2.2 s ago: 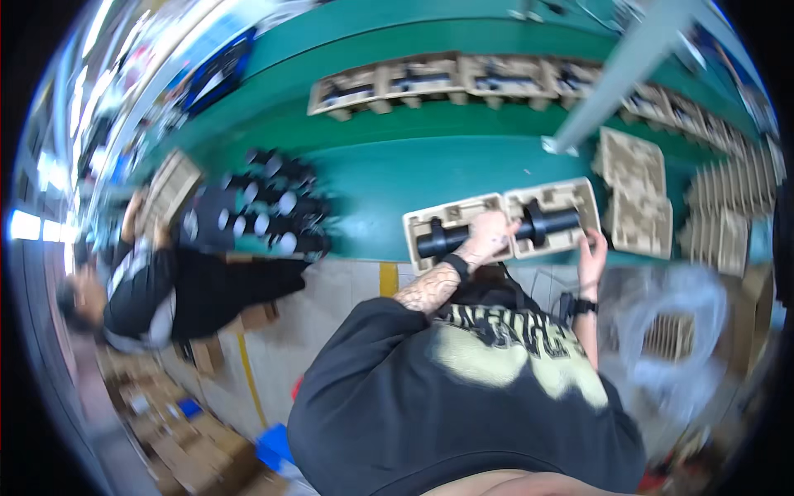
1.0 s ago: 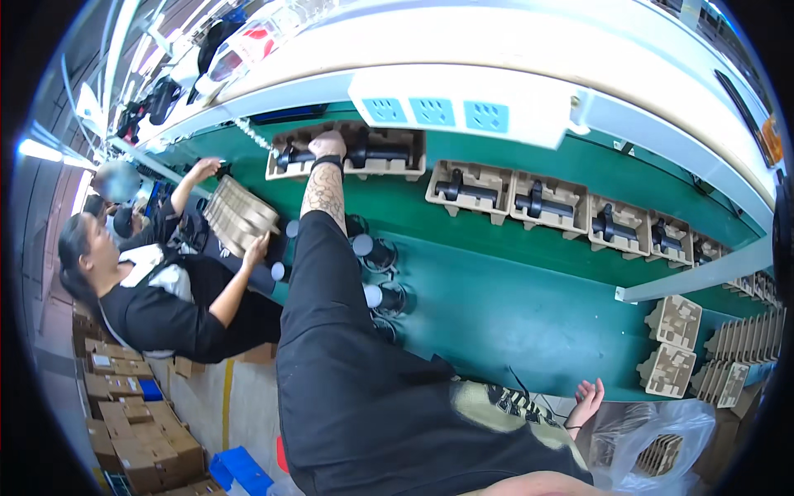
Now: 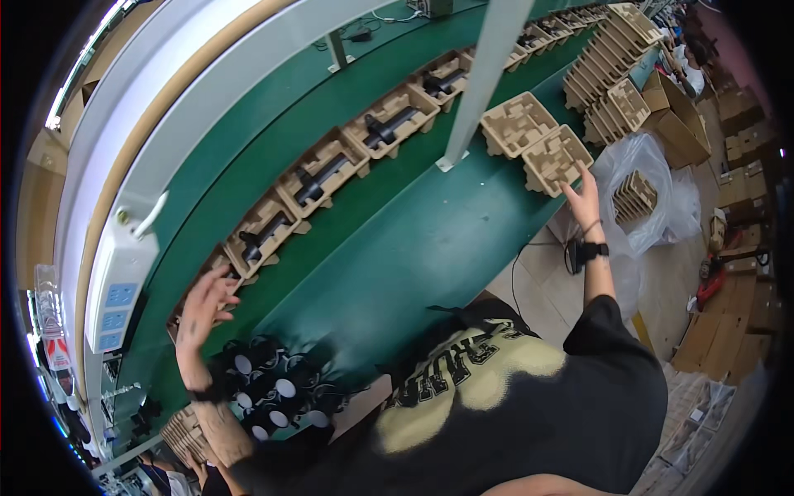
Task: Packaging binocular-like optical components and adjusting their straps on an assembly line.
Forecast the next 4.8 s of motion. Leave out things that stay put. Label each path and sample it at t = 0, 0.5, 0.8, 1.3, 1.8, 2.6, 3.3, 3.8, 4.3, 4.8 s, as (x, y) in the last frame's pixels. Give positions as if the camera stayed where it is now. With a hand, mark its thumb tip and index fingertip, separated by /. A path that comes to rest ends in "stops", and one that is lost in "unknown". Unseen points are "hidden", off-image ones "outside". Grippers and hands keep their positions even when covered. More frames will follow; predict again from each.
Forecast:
molded pulp tray: (519, 124) (505, 133) (510, 168) (365, 287) (322, 304) (308, 320) stops
molded pulp tray: (557, 160) (547, 175) (545, 214) (436, 307) (414, 232) (349, 294) (349, 294) (349, 294) (349, 294) (359, 279)
black optical device: hidden hidden (286, 368) (286, 368) (286, 368) (276, 386) (295, 323) (308, 325) stops
black optical device: hidden hidden (315, 398) (315, 398) (315, 398) (311, 402) (307, 406) (300, 348) (364, 257) (368, 269)
left hand: (220, 284)/(226, 270) (466, 310)/(452, 298) (470, 281)/(455, 273) (352, 327)/(344, 327) (305, 344)/(296, 342) (274, 394)/(262, 398) (306, 408)/(288, 415) (299, 395)/(310, 372) (350, 343)/(339, 330) (251, 399)/(256, 402)
right hand: (564, 184)/(578, 162) (522, 165)/(504, 158) (514, 201)/(504, 190) (426, 266)/(400, 238) (425, 187)/(412, 178) (409, 210)/(396, 185) (320, 313)/(292, 311) (365, 366)/(329, 338) (398, 248)/(361, 241) (388, 259)/(370, 231)

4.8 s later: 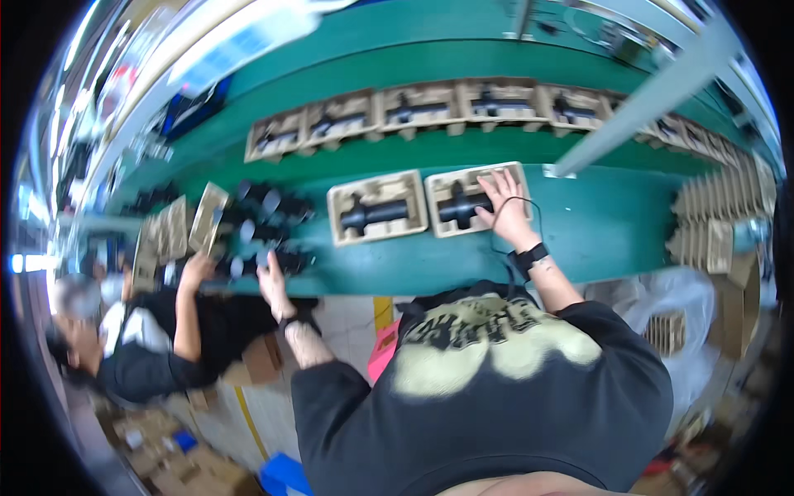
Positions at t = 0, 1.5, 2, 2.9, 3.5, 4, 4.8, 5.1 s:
molded pulp tray: (476, 198) (494, 200) stops
black optical device: (466, 206) (488, 205) stops
molded pulp tray: (720, 246) (682, 235) (667, 228) (419, 291) (414, 272) stops
molded pulp tray: hidden hidden hidden (624, 232) (626, 208) (633, 219) (639, 218) (647, 221)
left hand: (272, 248)/(271, 255) (663, 212)/(658, 216) (647, 231)/(642, 240) (383, 321)/(372, 315) (624, 220)/(614, 216) (633, 227)/(623, 231) (626, 230)/(617, 232) (630, 231)/(624, 232)
right hand: (489, 209)/(491, 177) (687, 265)/(690, 257) (691, 251)/(693, 236) (666, 234)/(664, 219) (665, 227)/(662, 216) (670, 240)/(672, 220) (674, 236)/(685, 208) (693, 237)/(693, 214)

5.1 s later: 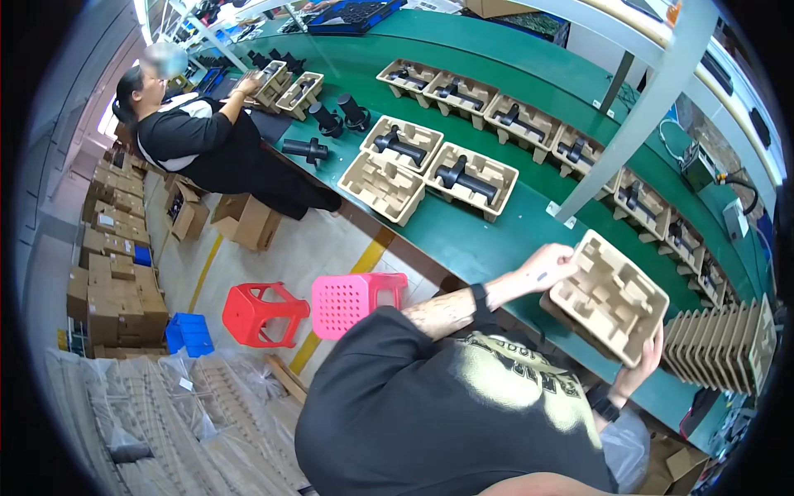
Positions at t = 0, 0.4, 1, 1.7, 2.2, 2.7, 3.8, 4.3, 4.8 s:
molded pulp tray: (608, 298) (597, 276) (455, 234) (448, 233) stops
molded pulp tray: hidden hidden (604, 290) (592, 308) (615, 247) (624, 245) (544, 225) stops
molded pulp tray: hidden hidden (576, 307) (595, 283) (593, 332) (547, 302) (518, 278) stops
black optical device: hidden hidden hidden (342, 144) (342, 144) (342, 144) (342, 144) (342, 144) (327, 129)
left hand: (573, 272)/(567, 270) (554, 253)/(555, 246) (456, 231)/(451, 216) (538, 270)/(538, 260) (554, 323)/(571, 318) (547, 342)/(550, 339) (532, 320)/(540, 316) (358, 173)/(346, 163) (320, 133)/(317, 133)
right hand: (646, 336)/(660, 316) (646, 322)/(657, 300) (611, 332)/(624, 321) (616, 325)/(630, 315) (640, 277)/(649, 264) (644, 276)/(655, 259) (579, 247)/(591, 229) (629, 307)/(636, 296) (455, 243)/(468, 216)

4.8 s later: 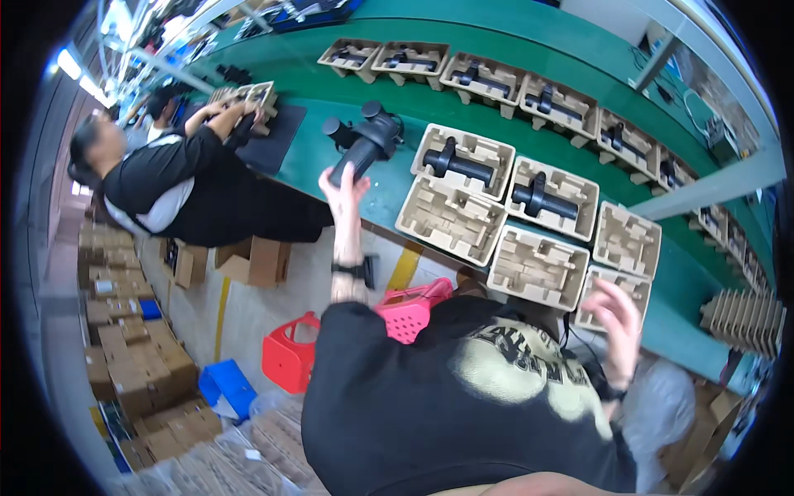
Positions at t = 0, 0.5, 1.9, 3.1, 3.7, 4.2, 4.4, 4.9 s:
black optical device: (362, 154) (439, 200) (448, 223) (446, 220) stops
black optical device: (382, 120) (382, 120) (534, 257) (525, 269) (543, 272) (556, 274) (540, 270) (529, 263)
black optical device: (339, 133) (339, 133) (339, 133) (338, 118) (528, 278) (616, 309) (602, 300) (608, 299)
left hand: (357, 163)/(347, 160) (413, 233)/(405, 198) (448, 230)/(443, 198) (325, 145)/(349, 144) (513, 243)/(531, 249) (544, 275)/(553, 252) (524, 263)/(528, 241) (499, 244)/(487, 237)
right hand: (601, 316)/(603, 279) (454, 232)/(462, 196) (550, 283)/(554, 248) (548, 295)/(572, 255) (539, 305)/(558, 279) (622, 328)/(631, 303) (614, 318)/(617, 290) (575, 291)/(598, 278)

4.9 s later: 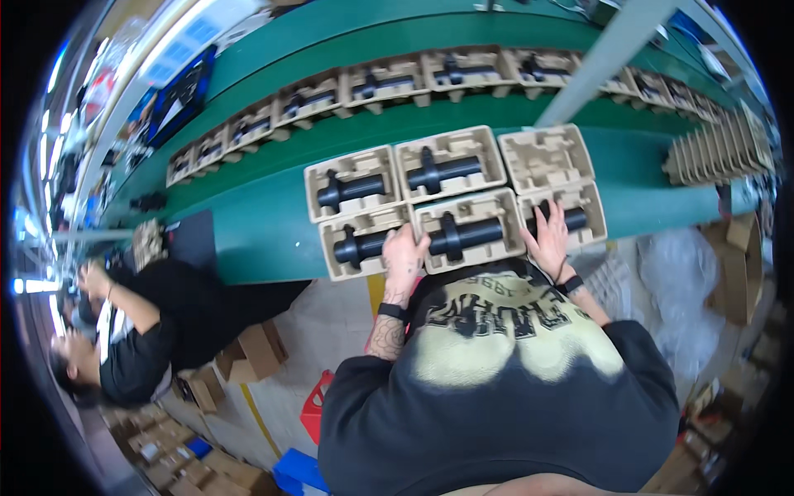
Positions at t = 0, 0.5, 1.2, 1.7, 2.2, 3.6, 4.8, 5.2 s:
molded pulp tray: (354, 185) (354, 185) (320, 189) (270, 198) (278, 192) stops
molded pulp tray: (450, 162) (450, 162) (418, 178) (353, 177) stops
black optical device: (350, 190) (350, 190) (318, 193) (270, 203) (276, 196) stops
black optical device: (442, 171) (442, 171) (410, 185) (347, 184) (351, 179) stops
molded pulp tray: (366, 242) (359, 242) (326, 250) (277, 254) (292, 252) stops
molded pulp tray: (469, 231) (461, 229) (432, 242) (371, 237) stops
molded pulp tray: (563, 217) (558, 217) (528, 230) (466, 218) (481, 218) stops
black optical device: (362, 247) (353, 244) (324, 251) (277, 256) (290, 253) stops
black optical device: (463, 236) (455, 234) (426, 247) (367, 241) stops
black optical device: (558, 221) (555, 221) (525, 235) (460, 223) (485, 222) stops
molded pulp tray: hidden hidden hidden hidden (762, 143) hidden (668, 182) (668, 182)
molded pulp tray: hidden hidden hidden hidden hidden (752, 157) (747, 126) (737, 191)
left hand: (426, 236)/(412, 236) (417, 230)/(400, 217) (391, 234)/(379, 201) (334, 231)/(318, 204) (479, 204)/(482, 177) (747, 100)/(743, 111) (748, 121)/(743, 125) (734, 171)/(723, 169)
right hand: (523, 232)/(538, 207) (512, 238)/(529, 203) (485, 251)/(488, 221) (419, 245)/(420, 213) (574, 212)/(576, 193) unknown

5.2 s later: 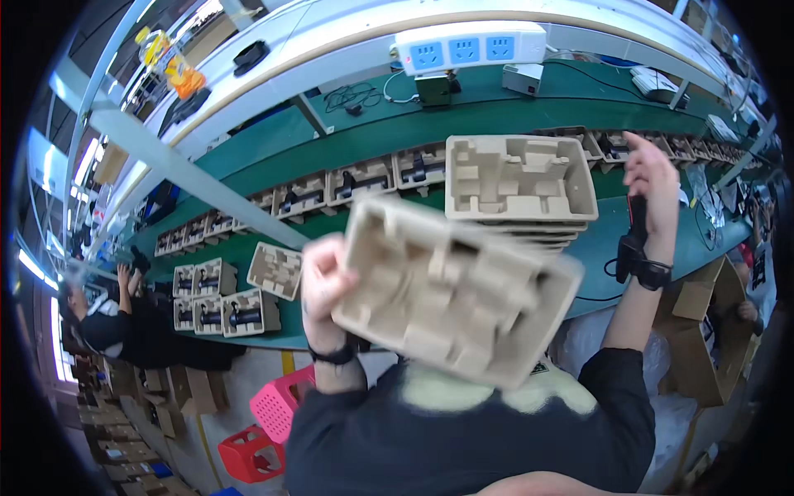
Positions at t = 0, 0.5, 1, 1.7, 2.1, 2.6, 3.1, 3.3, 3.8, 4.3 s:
molded pulp tray: (453, 291) (476, 295) stops
molded pulp tray: (519, 177) (515, 181) (516, 185) (556, 193) (558, 195) (549, 167) (409, 305) (401, 326) (365, 296) (350, 323)
molded pulp tray: hidden hidden hidden hidden hidden hidden (410, 252) (402, 284) (380, 283) (360, 282)
left hand: (358, 271)/(352, 271) (418, 273)/(419, 274) (433, 167)/(425, 181) (480, 193)/(471, 206) (493, 206)/(480, 218) (473, 162)/(471, 186) (344, 287)/(337, 290) (339, 330)/(337, 328) (311, 316)/(309, 312) (307, 335)/(303, 342)
right hand: (640, 148)/(624, 136) (570, 181)/(566, 164) (576, 183)/(575, 161) (614, 195)/(619, 182) (637, 193)/(636, 175) (649, 162)/(635, 135) (488, 316)/(491, 269) (476, 311)/(470, 270) (428, 272)/(419, 232) (404, 285)/(394, 255)

